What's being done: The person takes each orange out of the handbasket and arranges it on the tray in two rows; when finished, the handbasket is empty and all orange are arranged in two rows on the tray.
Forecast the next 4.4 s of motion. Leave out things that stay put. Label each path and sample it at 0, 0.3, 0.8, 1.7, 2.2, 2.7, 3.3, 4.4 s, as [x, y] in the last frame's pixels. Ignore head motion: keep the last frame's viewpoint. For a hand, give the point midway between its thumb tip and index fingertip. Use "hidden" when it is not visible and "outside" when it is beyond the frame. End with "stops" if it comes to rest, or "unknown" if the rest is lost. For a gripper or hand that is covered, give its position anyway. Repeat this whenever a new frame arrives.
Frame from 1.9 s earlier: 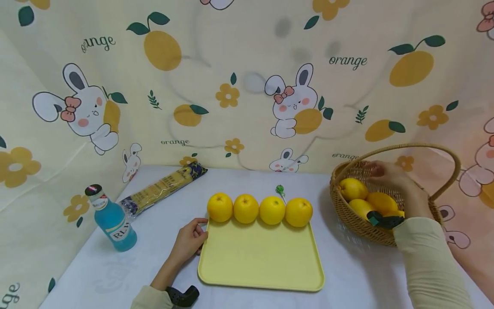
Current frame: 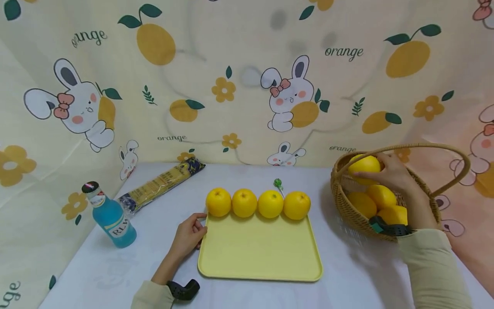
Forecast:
orange: [364, 168] [373, 174] [332, 194] [240, 230] [242, 232] [230, 232] [219, 227] [218, 226]
right hand: [367, 165] [375, 169] [333, 192] [239, 229] [252, 231] [236, 233] [223, 227] [251, 211]

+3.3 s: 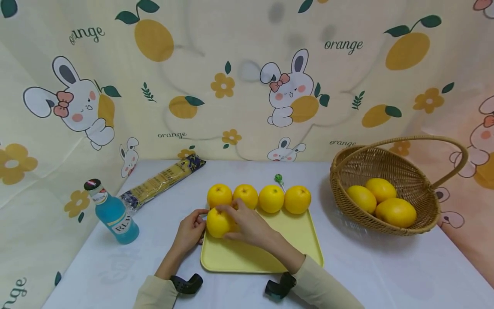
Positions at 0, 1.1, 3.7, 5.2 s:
orange: [381, 191] [381, 191] [378, 185] [300, 203]
right hand: [225, 222] [252, 206] [385, 178] [303, 202]

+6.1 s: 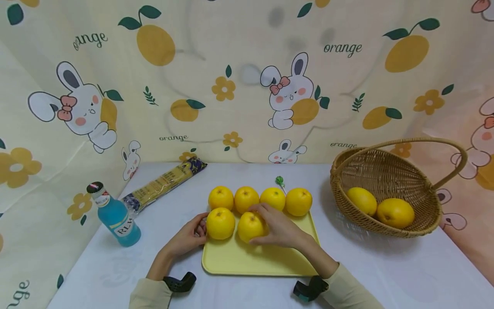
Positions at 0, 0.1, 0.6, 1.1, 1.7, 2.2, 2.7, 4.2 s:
orange: [361, 202] [361, 202] [361, 202] [361, 202] [361, 202] [361, 202] [361, 202] [357, 190]
right hand: [254, 227] [255, 227] [253, 224] [256, 220] [331, 186] [368, 179] [372, 190] [361, 183]

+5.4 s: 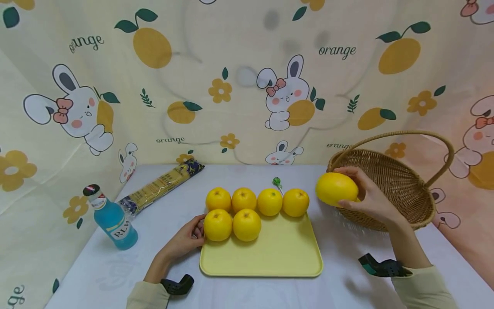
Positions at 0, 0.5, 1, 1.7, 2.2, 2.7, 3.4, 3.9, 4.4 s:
orange: [337, 190] [295, 215] [279, 226] [275, 225] stops
right hand: [343, 187] [299, 211] [280, 223] stops

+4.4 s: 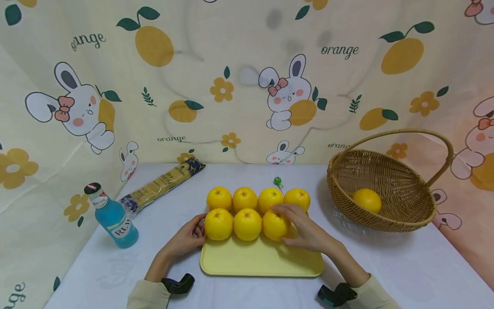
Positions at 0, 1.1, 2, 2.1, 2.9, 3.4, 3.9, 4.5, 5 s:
orange: [367, 202] [367, 202] [367, 202] [367, 202] [365, 201] [362, 188] [358, 180] [344, 187] [325, 205]
right hand: [281, 225] [366, 160] [378, 175] [377, 178] [365, 194] [363, 181] [359, 176] [345, 183] [324, 200]

